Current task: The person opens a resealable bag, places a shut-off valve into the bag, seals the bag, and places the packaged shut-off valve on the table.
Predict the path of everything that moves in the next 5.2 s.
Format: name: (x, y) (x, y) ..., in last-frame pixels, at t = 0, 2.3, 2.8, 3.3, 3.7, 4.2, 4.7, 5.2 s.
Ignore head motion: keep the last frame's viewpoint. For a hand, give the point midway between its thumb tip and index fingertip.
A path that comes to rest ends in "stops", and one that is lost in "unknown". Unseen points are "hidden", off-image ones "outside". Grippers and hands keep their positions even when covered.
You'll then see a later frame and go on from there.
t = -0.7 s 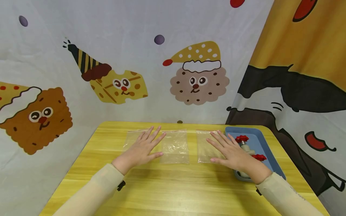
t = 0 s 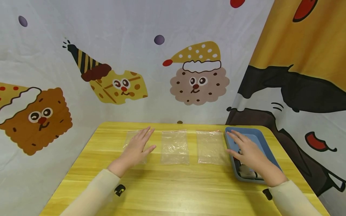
clear resealable plastic bag: (136, 145) (136, 145) (137, 148) (140, 150) (141, 153) (139, 153) (140, 148) (144, 143)
left hand: (155, 138) (124, 151) (122, 151) (126, 149) (130, 150) (130, 147) (132, 140) (134, 133)

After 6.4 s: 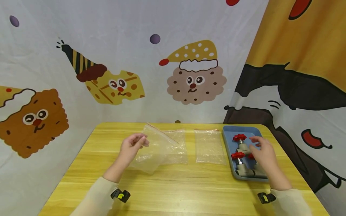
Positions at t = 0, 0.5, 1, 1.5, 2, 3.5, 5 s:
clear resealable plastic bag: (152, 149) (160, 151) (165, 156) (167, 158) (168, 158) (166, 167) (170, 164)
left hand: (146, 138) (154, 141) (162, 146) (165, 148) (166, 148) (174, 155) (165, 160)
right hand: (252, 142) (212, 139) (189, 144) (185, 148) (186, 152) (178, 159) (191, 156)

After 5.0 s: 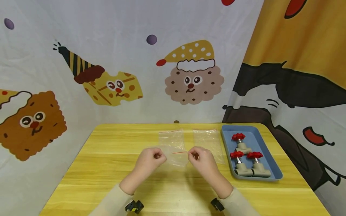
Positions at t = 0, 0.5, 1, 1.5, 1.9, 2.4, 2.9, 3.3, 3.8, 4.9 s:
clear resealable plastic bag: (169, 164) (168, 166) (164, 164) (162, 163) (162, 161) (157, 162) stops
left hand: (163, 161) (170, 156) (170, 147) (168, 146) (167, 145) (164, 143) (168, 146) (166, 146) (164, 145) (164, 145)
right hand: (189, 156) (188, 156) (184, 158) (175, 160) (172, 166) (170, 165) (169, 166) (173, 163) (206, 151) (239, 158)

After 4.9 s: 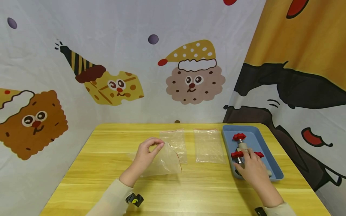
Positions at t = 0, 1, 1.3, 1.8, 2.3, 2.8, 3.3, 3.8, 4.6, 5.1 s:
gray shut-off valve with red handwheel: (240, 163) (240, 163) (240, 163) (240, 163) (240, 161) (240, 155) (237, 152) (228, 153) (220, 155) (219, 154)
right hand: (240, 158) (240, 164) (239, 163) (240, 165) (241, 162) (240, 156) (236, 153) (227, 154) (219, 154) (220, 154)

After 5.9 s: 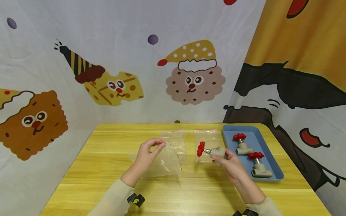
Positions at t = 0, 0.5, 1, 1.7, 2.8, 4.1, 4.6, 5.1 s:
gray shut-off valve with red handwheel: (213, 152) (207, 154) (203, 152) (193, 151) (184, 156) (181, 158) (179, 157) (176, 157)
left hand: (166, 145) (167, 142) (169, 146) (170, 146) (168, 142) (173, 146) (175, 146) (178, 147)
right hand: (216, 153) (212, 154) (207, 154) (196, 155) (187, 161) (185, 156) (183, 155) (179, 157)

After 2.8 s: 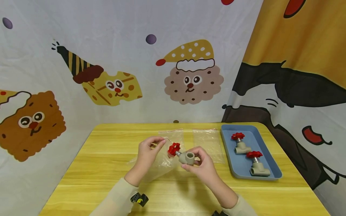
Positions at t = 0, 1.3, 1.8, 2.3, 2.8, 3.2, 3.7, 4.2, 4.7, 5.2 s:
gray shut-off valve with red handwheel: (183, 156) (180, 158) (178, 157) (175, 157) (174, 158) (173, 160) (171, 162) (171, 159) stops
left hand: (166, 141) (171, 146) (174, 146) (176, 147) (178, 147) (176, 148) (171, 146) (169, 145) (168, 144) (165, 143)
right hand: (186, 161) (183, 156) (181, 155) (178, 157) (175, 157) (173, 159) (175, 161) (177, 163) (184, 163) (185, 162)

